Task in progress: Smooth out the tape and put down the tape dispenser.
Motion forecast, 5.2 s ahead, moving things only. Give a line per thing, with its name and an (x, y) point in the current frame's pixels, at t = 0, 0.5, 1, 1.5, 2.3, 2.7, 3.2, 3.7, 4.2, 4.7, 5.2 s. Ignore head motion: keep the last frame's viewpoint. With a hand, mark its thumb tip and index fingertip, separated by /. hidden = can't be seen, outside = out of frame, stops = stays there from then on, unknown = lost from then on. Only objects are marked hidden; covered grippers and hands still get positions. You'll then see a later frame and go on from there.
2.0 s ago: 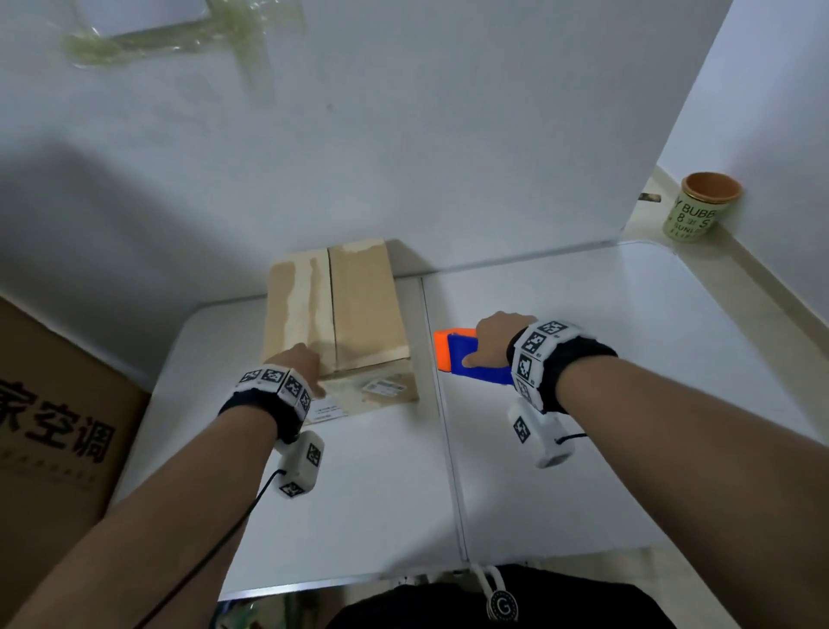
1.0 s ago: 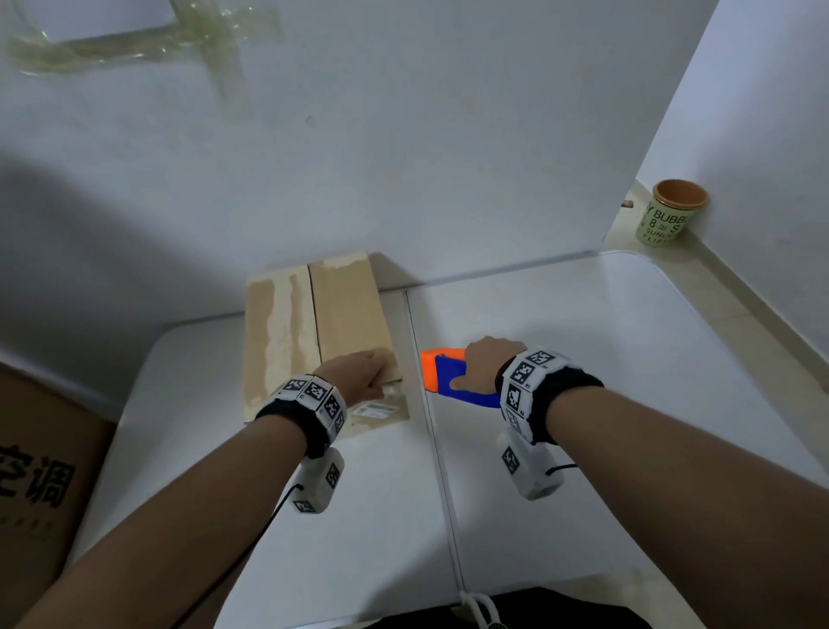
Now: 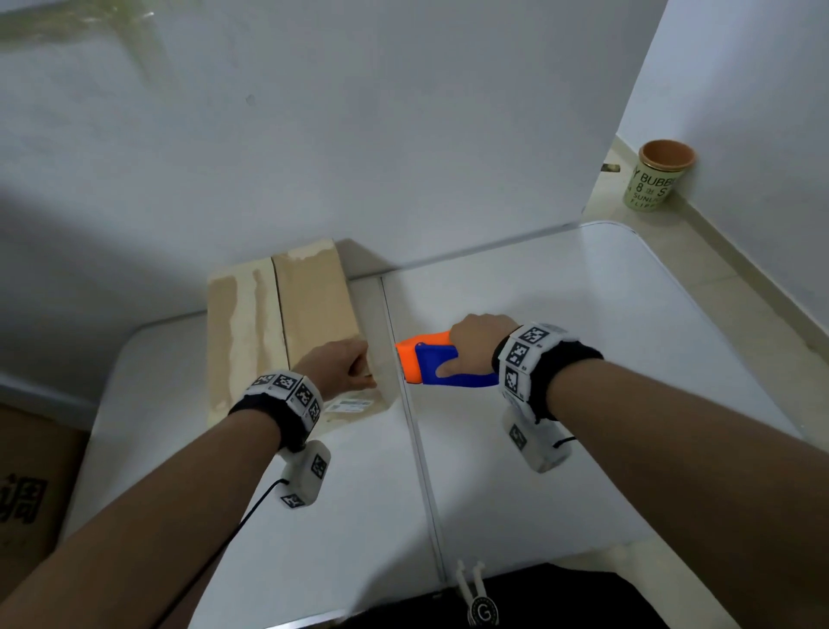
small cardboard box: (286, 331) (286, 331) (286, 331) (286, 331) (286, 331) (286, 331) (286, 331) (297, 342) (301, 345) (301, 359) (288, 362)
orange and blue tape dispenser: (440, 361) (393, 355) (412, 350) (427, 353) (393, 346) (387, 341) (377, 311) (297, 326) (275, 345) (259, 327) (245, 341)
left hand: (373, 382)/(357, 368) (374, 379)/(357, 364) (377, 388)/(382, 379) (387, 379)/(384, 374) (381, 377)/(391, 348) (372, 390)/(393, 355) (371, 385)/(399, 352) (212, 390)/(210, 391) (219, 384)/(213, 376) (266, 376)/(252, 372) (354, 396)/(272, 357)
right hand: (438, 367)/(465, 352) (400, 365)/(424, 355) (414, 354)/(444, 354) (432, 352)/(462, 355) (415, 335)/(445, 347) (414, 327)/(443, 342) (403, 303)/(433, 324) (341, 329)/(368, 321) (334, 354)/(352, 326) (317, 333)/(319, 313) (332, 276)/(343, 269)

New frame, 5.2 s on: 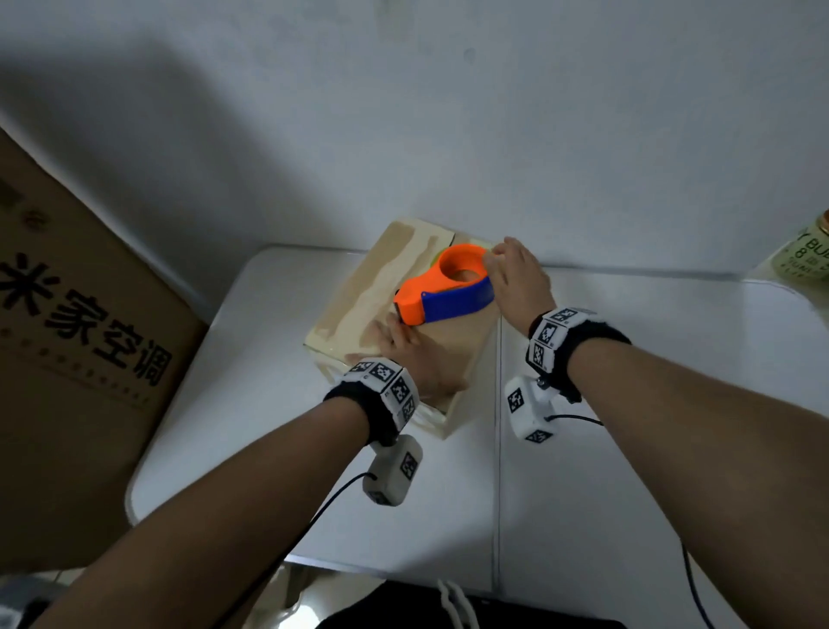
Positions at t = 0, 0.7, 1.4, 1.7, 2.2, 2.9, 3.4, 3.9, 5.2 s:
small cardboard box: (402, 324) (406, 314) (420, 319) (418, 318) (453, 310) stops
orange and blue tape dispenser: (447, 287) (447, 287) (447, 287) (447, 287) (447, 287) (351, 260) (392, 250) (488, 313) (527, 497)
left hand: (471, 383)/(399, 317) (331, 336)/(348, 292) (387, 322)/(377, 330) (388, 335)/(383, 350) (381, 314)/(397, 302) (319, 301)/(333, 289) (346, 291)/(358, 281) (425, 252)/(440, 288) (337, 330)/(338, 334)
right hand: (487, 257)/(495, 253) (489, 333)/(475, 318) (518, 316)/(501, 313) (517, 304)/(519, 287) (532, 338)/(541, 336) (388, 264)/(419, 290) (447, 283)/(440, 276) (502, 278)/(490, 302) (479, 356)/(522, 379)

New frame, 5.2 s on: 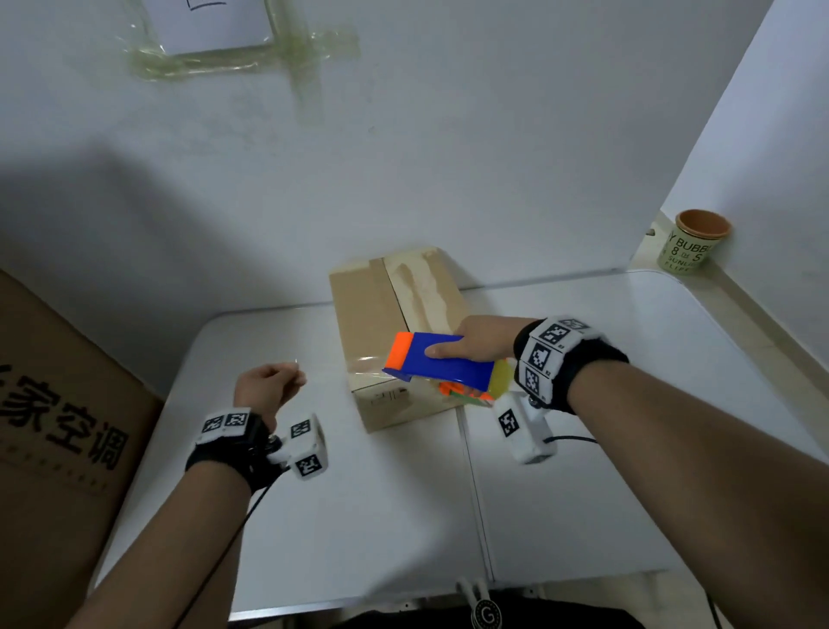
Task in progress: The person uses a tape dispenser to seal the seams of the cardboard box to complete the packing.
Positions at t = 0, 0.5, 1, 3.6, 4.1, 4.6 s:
orange and blue tape dispenser: (446, 364) (446, 376) (435, 376) hidden hidden (421, 367)
left hand: (299, 365)/(300, 367) (329, 396)/(329, 396) (328, 397)/(330, 396) (335, 399)/(333, 392) (335, 395)/(337, 395) (343, 383)/(347, 383)
right hand: (424, 351)/(464, 364) (435, 365)/(472, 365) (434, 359)/(459, 365) unknown

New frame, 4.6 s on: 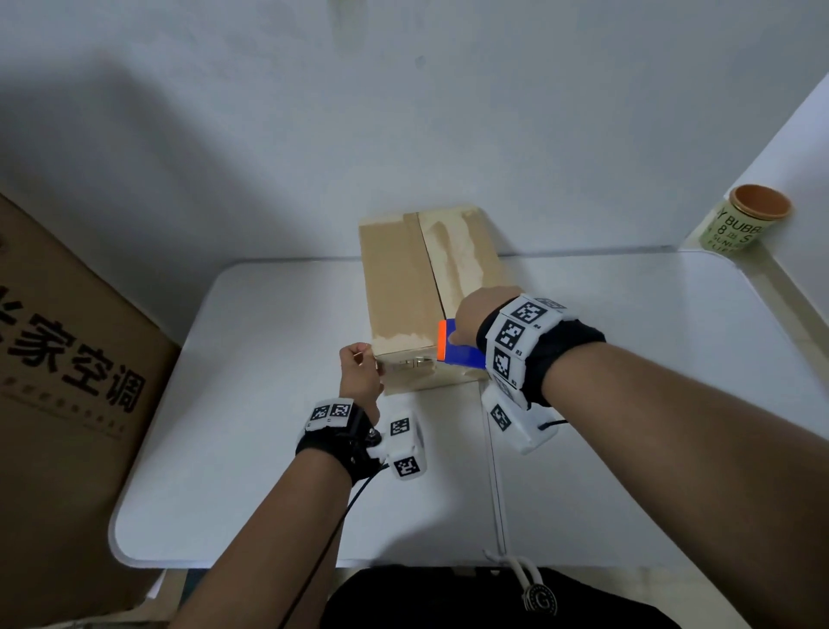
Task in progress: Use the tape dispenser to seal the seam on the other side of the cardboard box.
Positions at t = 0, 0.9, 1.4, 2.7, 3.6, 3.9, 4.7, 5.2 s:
small cardboard box: (431, 293) (431, 293) (431, 293) (433, 294) (433, 289) (391, 288) stops
orange and blue tape dispenser: (460, 345) (462, 341) (470, 339) (548, 331) (536, 333) (469, 342) (460, 339) (486, 339)
left hand: (367, 349)/(371, 349) (371, 303)/(372, 335) (426, 352)/(419, 340) (415, 353)/(412, 340) (461, 348)/(453, 338) (398, 351)/(393, 338) (403, 345)/(402, 335) (400, 345)/(399, 332)
right hand: (460, 348)/(483, 344) (468, 330)/(482, 333) (461, 327)/(494, 327) (531, 323)/(579, 321) (520, 324)/(557, 322) (455, 333)/(496, 336) (447, 329)/(486, 328) (474, 331)/(519, 329)

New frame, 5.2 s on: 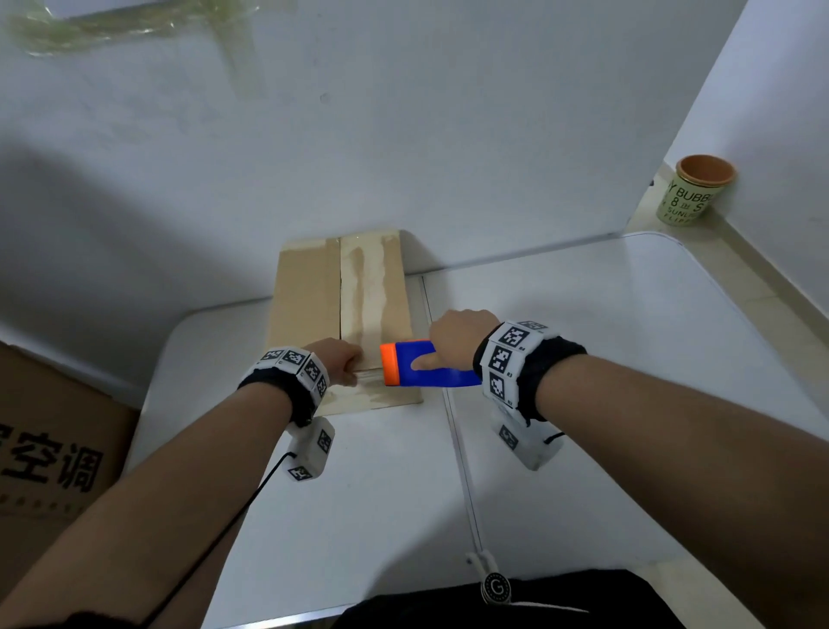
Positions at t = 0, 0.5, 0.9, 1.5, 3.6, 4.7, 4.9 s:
orange and blue tape dispenser: (426, 364) (497, 338) (483, 346) (474, 349) (510, 320) (497, 329) (497, 329)
left hand: (353, 379)/(346, 367) (352, 379)/(347, 367) (357, 383)/(352, 370) (402, 378)/(385, 358) (412, 371)/(398, 358) (319, 353)/(299, 329) (319, 353)/(298, 328)
right hand: (414, 358)/(456, 350) (483, 334)/(525, 326) (472, 341)/(508, 340) (462, 343)/(497, 346) (492, 335)/(491, 311) (390, 364)/(410, 337) (405, 379)/(413, 363)

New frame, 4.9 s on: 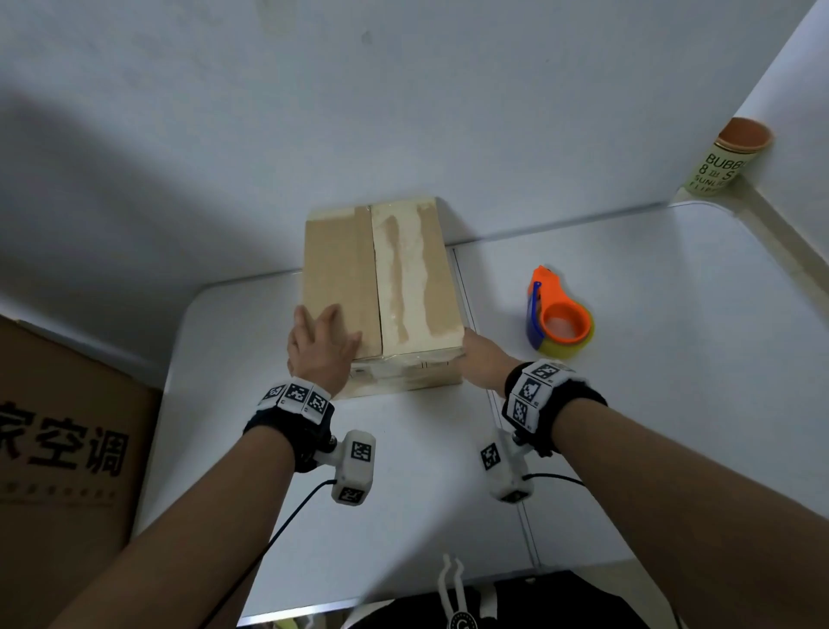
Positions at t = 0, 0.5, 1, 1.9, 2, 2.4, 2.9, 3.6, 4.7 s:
small cardboard box: (381, 293) (382, 293) (382, 293) (386, 302) (394, 311) (381, 322) (411, 321) (423, 302) (424, 262)
left hand: (356, 333)/(332, 306) (357, 334)/(335, 308) (357, 334)/(337, 309) (361, 343)/(345, 311) (355, 347)/(341, 310) (324, 360)/(317, 378) (332, 342)/(338, 336) (339, 299)/(310, 303) (362, 273)/(345, 298)
right hand: (452, 362)/(457, 344) (437, 368)/(433, 368) (437, 342)/(465, 367) (451, 352)/(464, 372) (447, 377)/(461, 389) (433, 370)/(431, 379) (510, 305)/(513, 282) (508, 304)/(533, 301) (491, 269)/(530, 258)

